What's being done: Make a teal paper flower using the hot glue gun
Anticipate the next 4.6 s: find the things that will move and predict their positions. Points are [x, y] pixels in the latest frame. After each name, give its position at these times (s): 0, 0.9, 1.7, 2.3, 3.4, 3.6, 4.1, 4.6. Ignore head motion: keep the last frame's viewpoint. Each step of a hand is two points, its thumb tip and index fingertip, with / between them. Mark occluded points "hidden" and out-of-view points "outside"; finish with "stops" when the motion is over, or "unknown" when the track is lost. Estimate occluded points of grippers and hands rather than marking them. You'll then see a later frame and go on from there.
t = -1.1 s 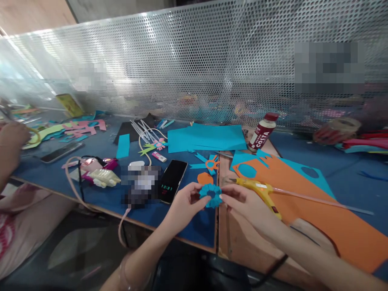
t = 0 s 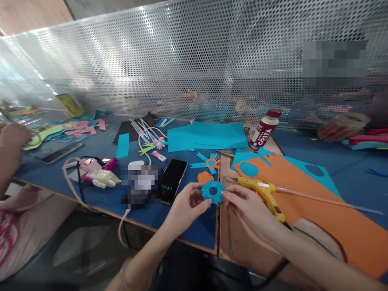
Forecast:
teal paper flower ring: [213, 192] [211, 193] [202, 197] [202, 205] [209, 203] [213, 199] [201, 198] [200, 199]
orange paper circle: [206, 178] [206, 178] [206, 178] [202, 204] [199, 199] stops
left hand: [212, 201]/[206, 189] [213, 202]/[206, 193] [201, 204]/[194, 195] [200, 204]/[197, 201] [190, 197]/[192, 198] [192, 194]/[194, 196] [187, 198]/[191, 197] [190, 202]/[194, 201]
right hand: [221, 191]/[222, 197] [219, 195]/[217, 198] [220, 186]/[215, 193] [228, 215]/[219, 211] [215, 202]/[216, 207] [215, 198]/[221, 206] [205, 195]/[204, 191] [207, 194]/[204, 191]

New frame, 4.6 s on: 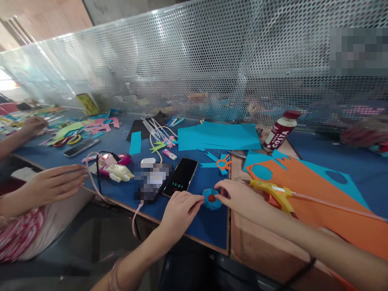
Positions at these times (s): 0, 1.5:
teal paper flower ring: [212, 199] [211, 181]
left hand: [201, 201]/[205, 200] [188, 194]/[189, 192]
right hand: [218, 194]/[215, 191] [239, 156]/[243, 153]

